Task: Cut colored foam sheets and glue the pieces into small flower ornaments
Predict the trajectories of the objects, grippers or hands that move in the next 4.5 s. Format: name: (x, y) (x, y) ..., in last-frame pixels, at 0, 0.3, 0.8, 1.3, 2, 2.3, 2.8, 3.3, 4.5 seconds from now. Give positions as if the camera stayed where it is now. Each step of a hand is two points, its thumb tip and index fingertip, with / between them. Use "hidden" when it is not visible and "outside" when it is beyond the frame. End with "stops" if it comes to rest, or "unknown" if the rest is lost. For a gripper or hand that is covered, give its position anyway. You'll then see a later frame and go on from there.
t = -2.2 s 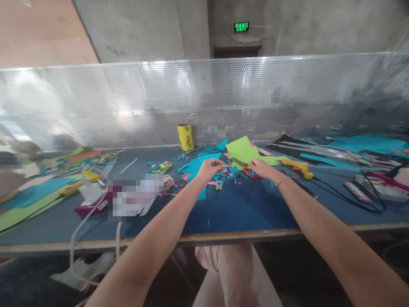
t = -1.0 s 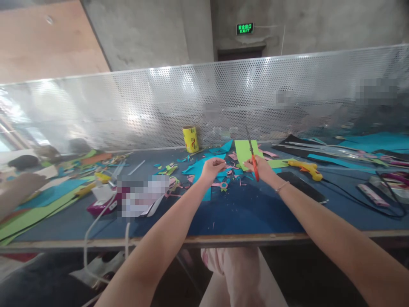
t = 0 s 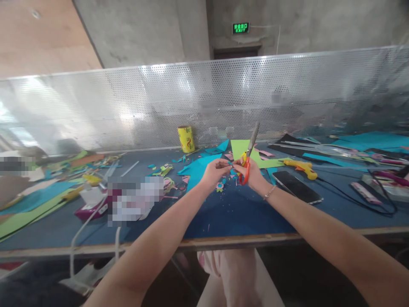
red and yellow handled scissors: (247, 159) (249, 158) (245, 159) (242, 159) (247, 172) stops
thin pink foam strip: (231, 165) (230, 163) (228, 162) (218, 158) (215, 161) stops
left hand: (233, 168)/(229, 164) (232, 165)/(227, 164) (228, 162)/(225, 162) (216, 157)/(215, 155) (212, 158)/(212, 155) stops
right hand: (234, 165)/(241, 165) (233, 163)/(241, 164) (231, 167)/(238, 167) (241, 167)/(248, 161) (240, 175)/(251, 182) (239, 176)/(250, 185) stops

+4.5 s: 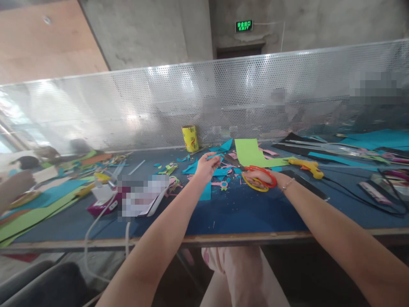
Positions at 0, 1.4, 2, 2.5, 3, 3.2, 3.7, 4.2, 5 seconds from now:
red and yellow handled scissors: (249, 172) (248, 173) (261, 164) (256, 169) (253, 171) (252, 171) (256, 169) (255, 176) (265, 174)
thin pink foam strip: (221, 162) (218, 161) (216, 160) (226, 159) (224, 161) (224, 161) (213, 157) (228, 164) (232, 165)
left hand: (218, 157)/(214, 154) (218, 158)/(213, 156) (217, 157)/(211, 158) (222, 156)/(223, 155) (222, 157)/(221, 156) (222, 157)/(221, 156) (212, 154)/(211, 153) (225, 162)/(221, 157) (226, 187)/(224, 182)
right hand: (242, 175)/(253, 182) (241, 177)/(252, 183) (254, 170)/(265, 173) (250, 170)/(259, 178) (248, 172)/(256, 180) (248, 173)/(256, 181) (250, 173)/(260, 177) (243, 168)/(245, 166) (237, 168)/(238, 169)

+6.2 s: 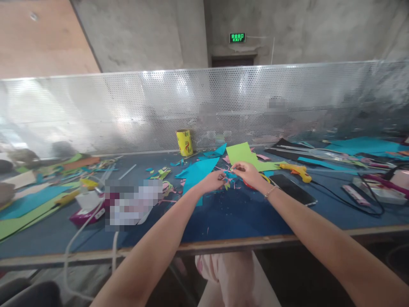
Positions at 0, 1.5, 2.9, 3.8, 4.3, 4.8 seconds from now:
yellow hot glue gun: (297, 170) (297, 170) hidden (288, 147) (246, 157) (241, 164)
thin pink foam strip: (229, 168) (230, 172) (222, 170) (220, 170) (227, 171) (231, 173)
small pink, blue and green foam flower: (227, 183) (218, 185) stops
left hand: (228, 182)/(227, 182) (233, 176)/(232, 176) (221, 169)/(220, 171) (218, 169)/(216, 165) (229, 173)/(225, 172) (235, 176)/(230, 174)

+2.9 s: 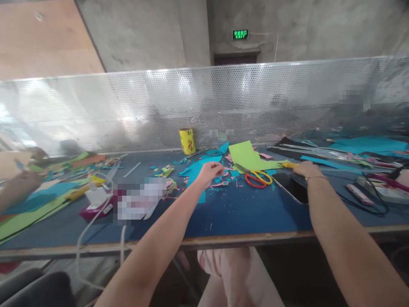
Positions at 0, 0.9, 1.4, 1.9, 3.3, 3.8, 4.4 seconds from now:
yellow hot glue gun: hidden (292, 146) (250, 156) (244, 162) (243, 161) stops
thin pink foam strip: (225, 169) (223, 168) (230, 170) (234, 171) (236, 173) (236, 171) (228, 166)
left hand: (224, 167)/(223, 169) (221, 167)/(219, 164) (232, 172)/(228, 170) (238, 175)/(233, 173) (238, 174)/(240, 174) (239, 173)/(238, 175) (228, 166)/(228, 167)

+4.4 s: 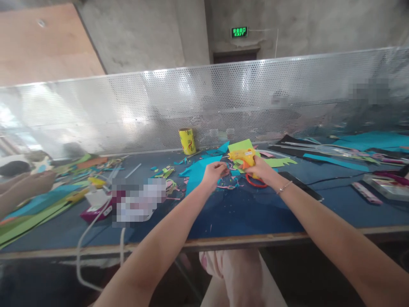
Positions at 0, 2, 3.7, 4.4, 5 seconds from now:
yellow hot glue gun: (244, 157) (244, 160) (297, 167) stops

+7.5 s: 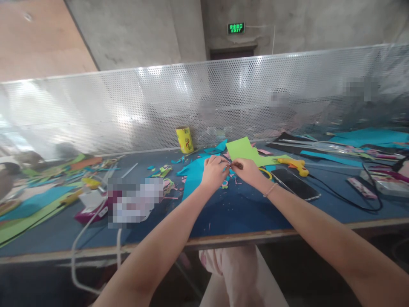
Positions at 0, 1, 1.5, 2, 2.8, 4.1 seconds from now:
small pink, blue and green foam flower: (225, 183) (225, 182) (226, 172) (233, 173) (228, 168) (226, 161)
left hand: (229, 168)/(230, 168) (223, 187)/(219, 189) (229, 175)/(229, 176) (230, 177)/(233, 172) (230, 170)/(233, 166) (228, 164)/(225, 165)

